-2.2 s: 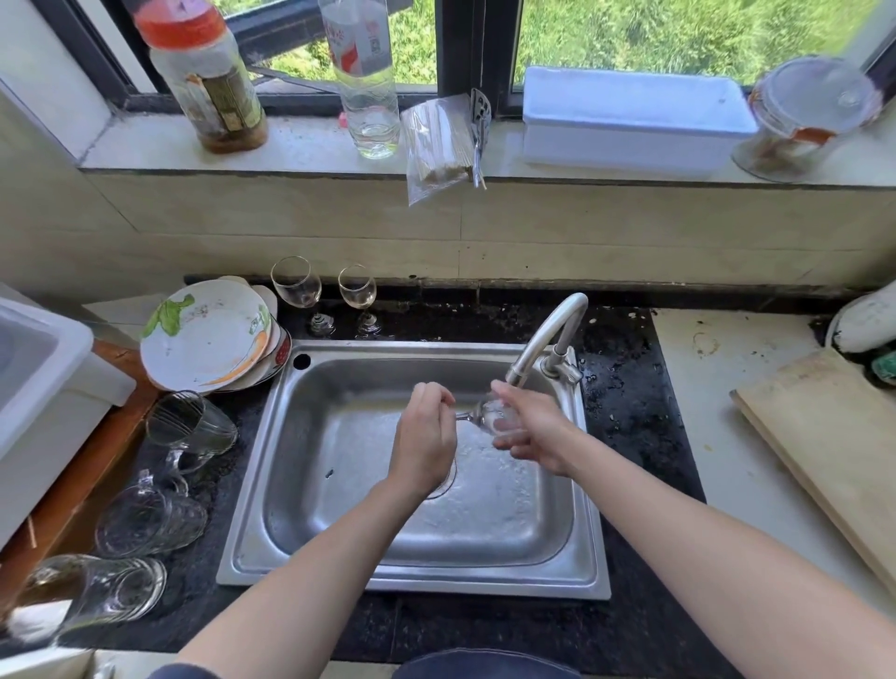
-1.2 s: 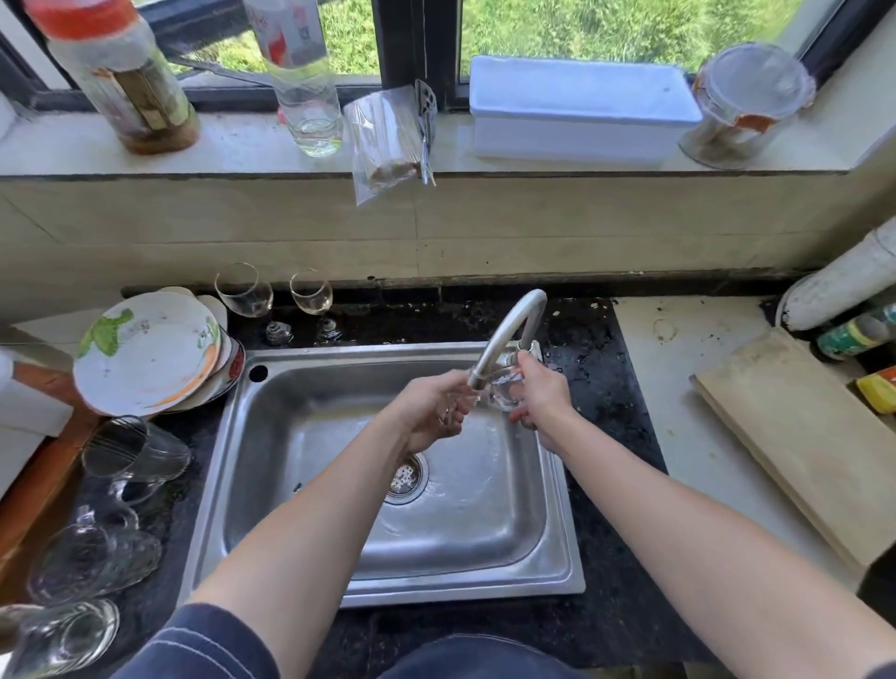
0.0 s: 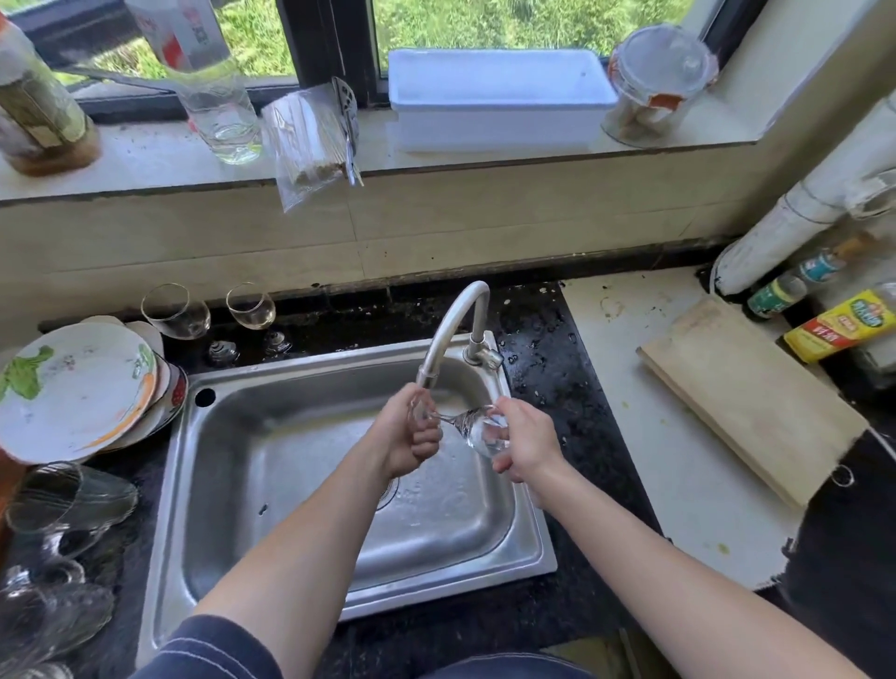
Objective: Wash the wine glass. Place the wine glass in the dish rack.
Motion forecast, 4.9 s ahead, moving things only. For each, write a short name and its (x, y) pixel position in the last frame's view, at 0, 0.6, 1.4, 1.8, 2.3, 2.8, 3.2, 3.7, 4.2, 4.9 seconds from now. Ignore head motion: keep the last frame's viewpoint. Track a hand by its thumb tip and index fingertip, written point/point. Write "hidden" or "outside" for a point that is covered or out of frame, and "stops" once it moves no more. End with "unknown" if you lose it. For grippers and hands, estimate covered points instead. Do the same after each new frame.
clear stemmed wine glass: (468, 424) (468, 430) (443, 439) (416, 441) (400, 461) (394, 420) (398, 510) outside hidden hidden
left hand: (433, 393)/(432, 409) (433, 401)/(440, 380) (413, 405)/(418, 423) (365, 425)/(372, 438) (320, 386)/(313, 430) (238, 482)/(225, 517) (278, 486)/(264, 511) outside outside unknown
right hand: (500, 403)/(488, 416) (499, 424)/(476, 443) (476, 408)/(468, 432) (423, 452)/(428, 414) (395, 455)/(414, 480) (401, 403)/(414, 409) (420, 483)/(427, 508) outside unknown

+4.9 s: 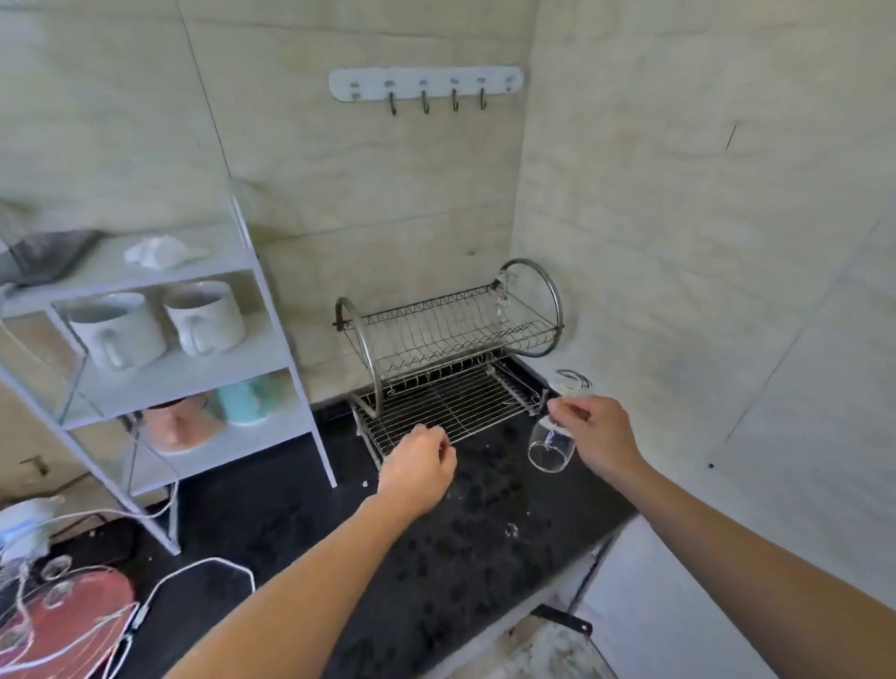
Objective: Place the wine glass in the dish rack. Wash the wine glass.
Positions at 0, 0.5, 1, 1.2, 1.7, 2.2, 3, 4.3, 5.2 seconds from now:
clear stemmed wine glass: (557, 426) (494, 283) (481, 300) (482, 300) (485, 309) hidden hidden hidden hidden
left hand: (452, 444)/(447, 454) (444, 358)/(430, 349) (443, 365)/(427, 364) (443, 365)/(427, 363) (373, 499)/(368, 512) outside unknown
right hand: (549, 406)/(548, 415) (481, 280)/(482, 284) (470, 305)/(470, 311) (472, 310)/(477, 309) (404, 409)/(407, 417) outside unknown

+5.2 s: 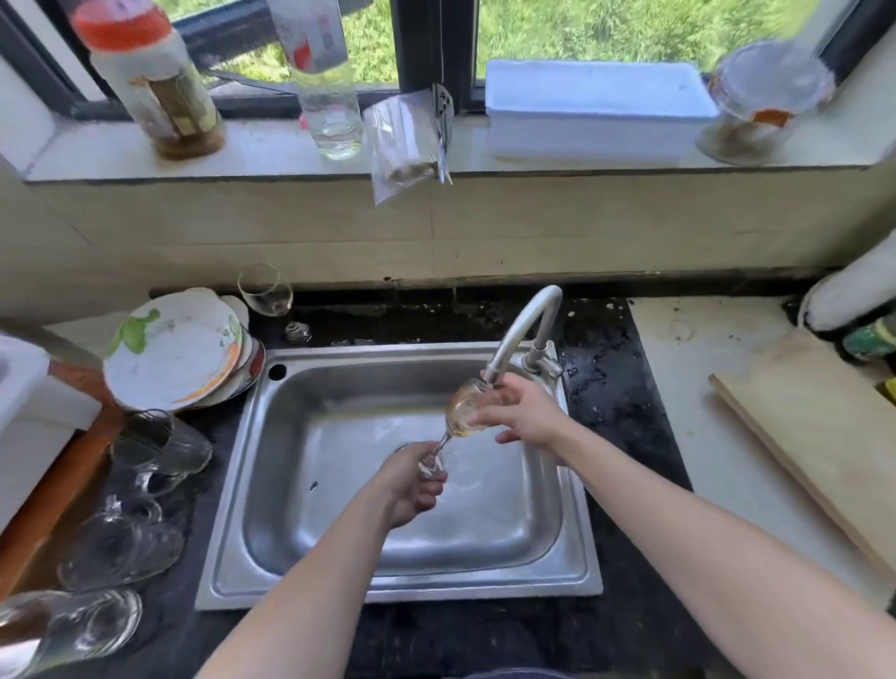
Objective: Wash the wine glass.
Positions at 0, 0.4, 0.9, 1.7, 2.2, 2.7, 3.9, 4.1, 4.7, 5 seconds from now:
clear stemmed wine glass: (459, 420) (465, 410) (463, 409) (446, 398) stops
left hand: (438, 452)/(436, 457) (442, 439)/(442, 442) (446, 445)/(449, 457) (412, 427)/(411, 438) (426, 418)/(428, 416) (424, 418)/(423, 413) (433, 410)/(432, 406) (434, 407)/(432, 406) (429, 407)/(424, 408) (432, 409)/(430, 420)
right hand: (469, 419)/(473, 385) (474, 421)/(484, 397) (476, 418)/(473, 381) (497, 405)/(481, 403) (476, 416)/(466, 414) (478, 392)/(460, 395) (473, 390)/(481, 400) (472, 397)/(480, 409) (467, 402)/(477, 416) (465, 398)/(472, 409)

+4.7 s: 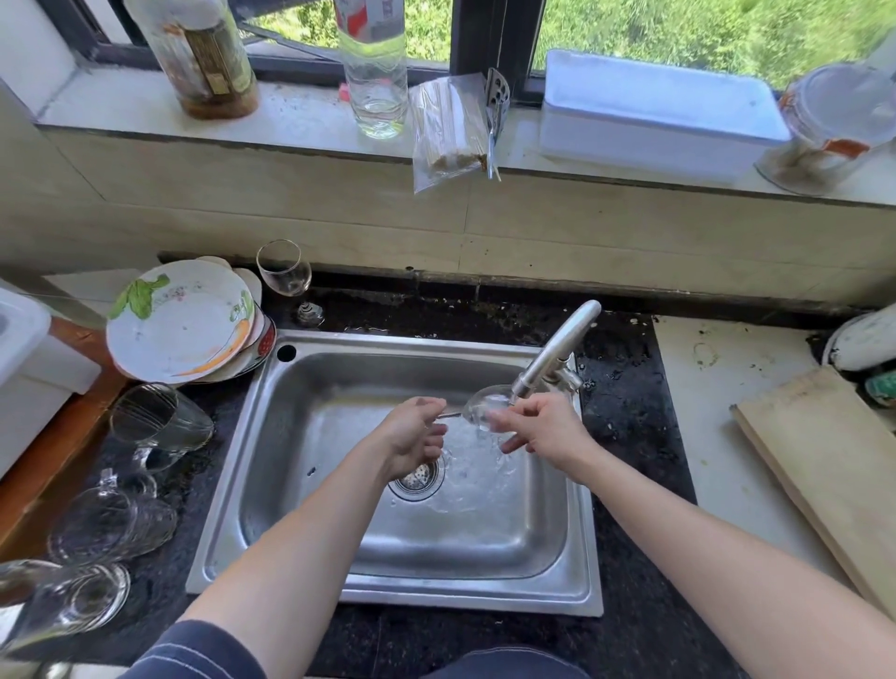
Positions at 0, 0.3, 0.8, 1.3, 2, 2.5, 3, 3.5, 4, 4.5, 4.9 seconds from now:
clear stemmed wine glass: (480, 410) (481, 409) (477, 416) (486, 414) (483, 426) (477, 419) (482, 416) (475, 414) (480, 423) (474, 438) (478, 435)
left hand: (445, 409)/(440, 409) (448, 411)/(445, 423) (434, 424)/(430, 427) (444, 421)/(437, 423) (430, 419)/(432, 425) (434, 411)/(438, 424) (439, 420)/(439, 428) (421, 406)/(425, 419) (435, 426)/(436, 436) (433, 401)/(433, 426) (432, 421)/(433, 423)
right hand: (489, 410)/(497, 425) (487, 406)/(492, 418) (484, 428)/(477, 420) (498, 406)/(501, 390) (504, 381)/(490, 408) (495, 397)/(493, 406) (491, 435)/(487, 388) (498, 396)/(493, 377) (494, 386)/(493, 385) (474, 410)/(475, 425) (484, 400)/(483, 408)

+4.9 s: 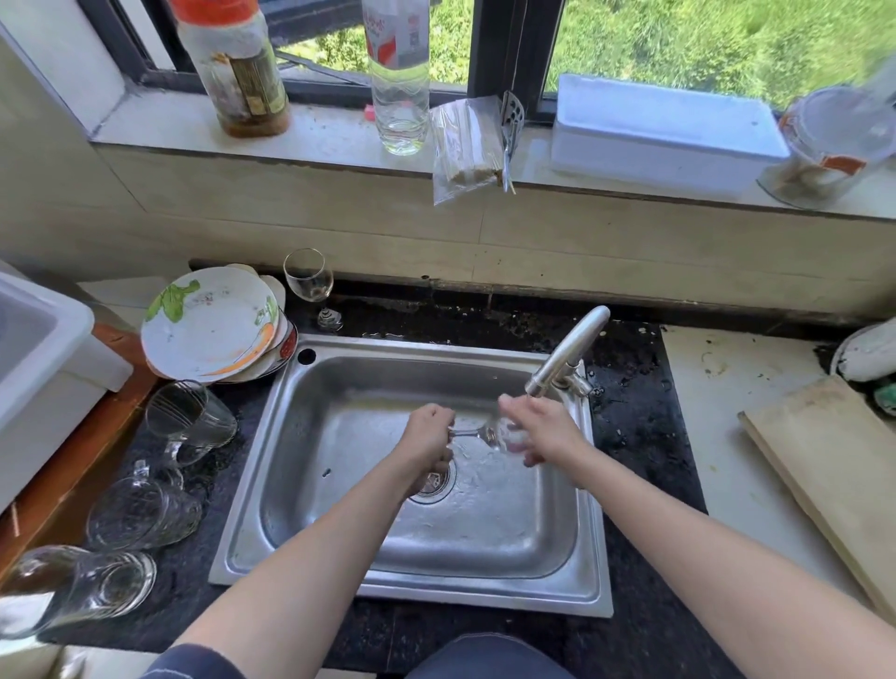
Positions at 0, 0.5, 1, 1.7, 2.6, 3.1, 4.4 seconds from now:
clear stemmed wine glass: (491, 434) (519, 423) (520, 417) (533, 438) (540, 445) (568, 437) (523, 444)
left hand: (447, 420)/(448, 422) (507, 433)/(506, 439) (495, 425)/(493, 431) (513, 408)/(510, 412) (514, 407)/(519, 405) (540, 412)/(545, 428) (511, 422)/(514, 406)
right hand: (497, 400)/(496, 409) (536, 391)/(528, 393) (533, 385)/(532, 392) (541, 439)/(544, 418) (541, 471)/(544, 422) (565, 452)/(580, 410) (520, 481)/(526, 445)

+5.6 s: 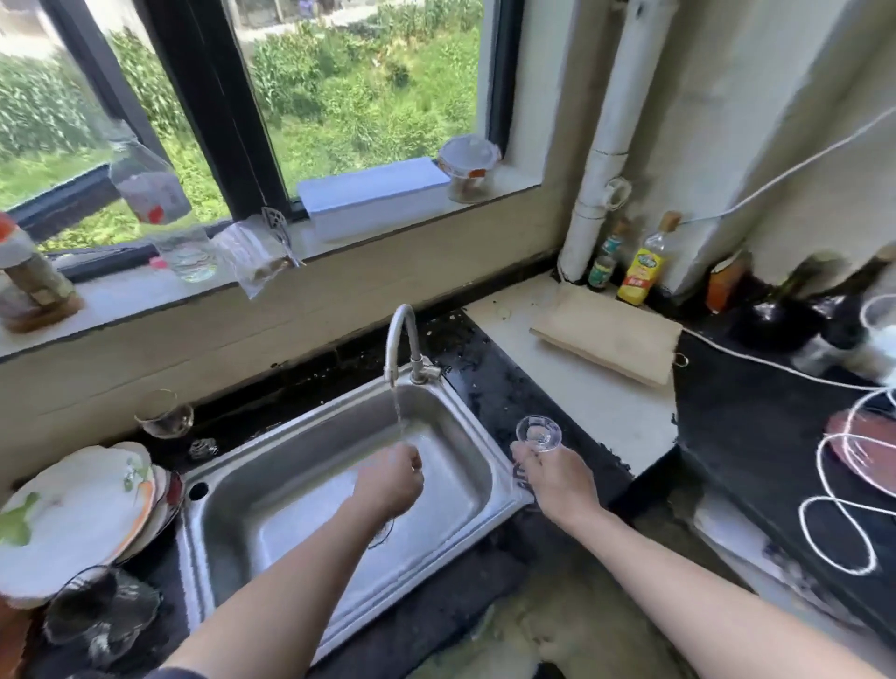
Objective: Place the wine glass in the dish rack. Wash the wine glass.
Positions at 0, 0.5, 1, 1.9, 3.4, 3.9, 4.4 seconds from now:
clear stemmed wine glass: (532, 455) outside outside outside hidden hidden hidden
left hand: (409, 468)/(417, 471) (797, 588)/(794, 601) outside outside outside (576, 645)/(564, 633) (322, 585)/(318, 574)
right hand: (516, 440)/(527, 477) outside outside outside outside (643, 550)/(641, 552) (369, 496)/(368, 494)

